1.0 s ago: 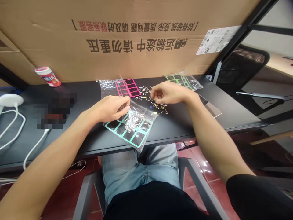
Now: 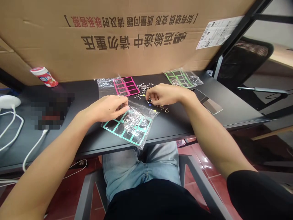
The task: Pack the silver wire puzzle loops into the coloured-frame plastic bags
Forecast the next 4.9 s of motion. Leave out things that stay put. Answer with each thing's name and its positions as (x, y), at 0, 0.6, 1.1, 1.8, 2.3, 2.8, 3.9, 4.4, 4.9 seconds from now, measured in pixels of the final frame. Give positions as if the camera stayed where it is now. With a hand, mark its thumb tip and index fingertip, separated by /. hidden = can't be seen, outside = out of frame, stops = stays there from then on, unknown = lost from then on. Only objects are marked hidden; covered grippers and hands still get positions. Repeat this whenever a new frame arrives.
plastic bag with teal frame card: (130, 124) (131, 123) (131, 124) (128, 109) (131, 95) (129, 97) hidden (181, 77) (181, 77)
pink frame card: (126, 87) (126, 87) (126, 87) (126, 87) (126, 87) (126, 87) (126, 87) (119, 91) (119, 95)
clear plastic bag: (108, 87) (108, 87) (108, 87) (108, 87) hidden hidden (112, 91) (113, 93) (110, 94)
silver wire puzzle loop: (148, 101) (149, 101) (137, 106) hidden hidden hidden hidden hidden hidden
left hand: (127, 109)/(123, 110) (127, 109)/(123, 111) (127, 107)/(124, 108) (117, 94)/(113, 96) (122, 91)/(119, 81) (115, 85)/(113, 84) (106, 87)/(108, 88) (115, 97)/(106, 85) (111, 106)/(126, 97)
right hand: (156, 103)/(149, 103) (156, 103)/(149, 101) (140, 104)/(138, 103) (139, 101)/(134, 83) (145, 80)/(144, 76) (148, 83)/(143, 83) unknown

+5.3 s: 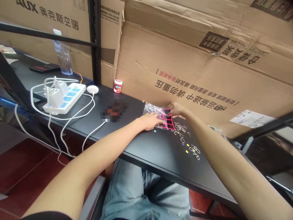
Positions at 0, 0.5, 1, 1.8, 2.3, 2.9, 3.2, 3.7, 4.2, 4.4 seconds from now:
pink frame card: (166, 119) (188, 109) (203, 112) (228, 103) (238, 96) (209, 116) (202, 111) (193, 117) (194, 131) (189, 138)
clear plastic bag: (154, 114) (155, 115) (156, 117) (169, 117) (169, 116) (170, 122) (170, 117) (175, 123) (177, 136) (176, 142)
left hand: (154, 124)/(164, 124) (156, 121)/(161, 120) (158, 124)/(157, 114) (167, 116)/(168, 117) (173, 115)/(163, 106) (177, 119)/(171, 114) (175, 114)/(169, 111) (179, 122)/(177, 119) (171, 116)/(172, 104) (171, 131)/(180, 129)
right hand: (166, 117)/(167, 109) (186, 104)/(188, 101) (186, 110)/(186, 108) (191, 118)/(193, 114) (198, 116)/(200, 113) (190, 117)/(188, 119) (186, 121)/(180, 116) (179, 129)/(186, 130) (185, 134)/(180, 131) (183, 138)/(178, 132)

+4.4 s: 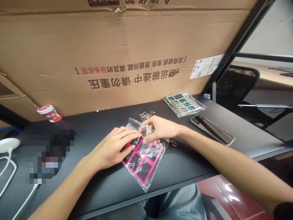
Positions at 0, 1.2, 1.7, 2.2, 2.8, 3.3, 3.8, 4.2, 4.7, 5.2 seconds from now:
silver wire puzzle loop: hidden hidden hidden (138, 126) (138, 126) (138, 126) (138, 126) (138, 127) (135, 124) (141, 119)
left hand: (131, 144)/(140, 135) (130, 140)/(132, 143) (130, 138)/(132, 139) (133, 141)/(135, 143) (132, 140)/(133, 143) (132, 140)/(133, 143) (132, 141)/(134, 144) (133, 142)/(135, 145) (132, 141)/(133, 144) (131, 141)/(133, 143)
right hand: (145, 145)/(142, 137) (150, 113)/(149, 116) (145, 120)/(143, 124) (145, 121)/(144, 123) (145, 125)/(139, 123) (149, 126)/(149, 129) (143, 124)/(140, 122) (139, 126)/(138, 128) (147, 130)/(138, 126) (145, 126)/(139, 123)

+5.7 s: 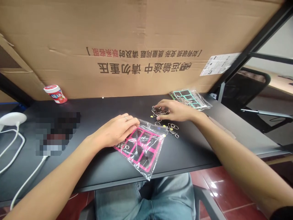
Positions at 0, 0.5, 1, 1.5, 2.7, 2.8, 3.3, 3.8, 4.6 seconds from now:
silver wire puzzle loop: (158, 112) (160, 111) (147, 126) hidden hidden hidden hidden hidden hidden
silver wire puzzle loop: hidden hidden hidden hidden (161, 106) (161, 105) (146, 124) hidden hidden
right hand: (158, 115)/(154, 109) (160, 110)/(158, 111) (154, 121)/(149, 118) (160, 115)/(157, 115) (164, 113)/(162, 113) (165, 111)/(163, 113) (151, 124)/(148, 122) (156, 114)/(151, 111) (160, 112)/(154, 112)

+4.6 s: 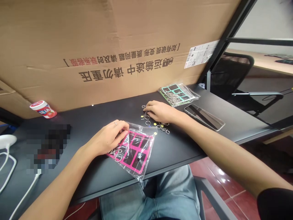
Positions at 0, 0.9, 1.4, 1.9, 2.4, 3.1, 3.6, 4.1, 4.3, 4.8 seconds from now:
silver wire puzzle loop: (146, 117) (146, 117) (146, 117) (146, 117) (146, 117) (136, 127) (134, 130) hidden hidden hidden
right hand: (149, 112)/(144, 113) (154, 115)/(150, 115) (149, 107)/(145, 107) (144, 118)/(140, 113) (148, 116)/(148, 119) (141, 128)/(138, 128) (142, 131)/(135, 132) (142, 131)/(131, 128) (142, 132)/(133, 133) (144, 133)/(134, 135)

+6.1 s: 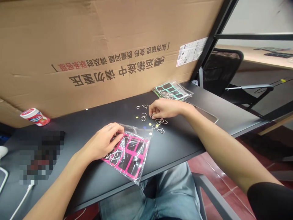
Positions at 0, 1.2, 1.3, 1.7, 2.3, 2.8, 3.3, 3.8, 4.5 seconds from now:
silver wire puzzle loop: hidden hidden hidden (154, 128) (152, 128) (152, 127) (147, 126) (129, 128) hidden
right hand: (154, 118)/(153, 119) (148, 127)/(144, 125) (149, 126)/(145, 125) (143, 117)/(143, 116) (152, 134)/(148, 127) (154, 131)/(152, 128) (151, 127)/(150, 128) (133, 132)/(131, 128) (158, 140)/(152, 134)

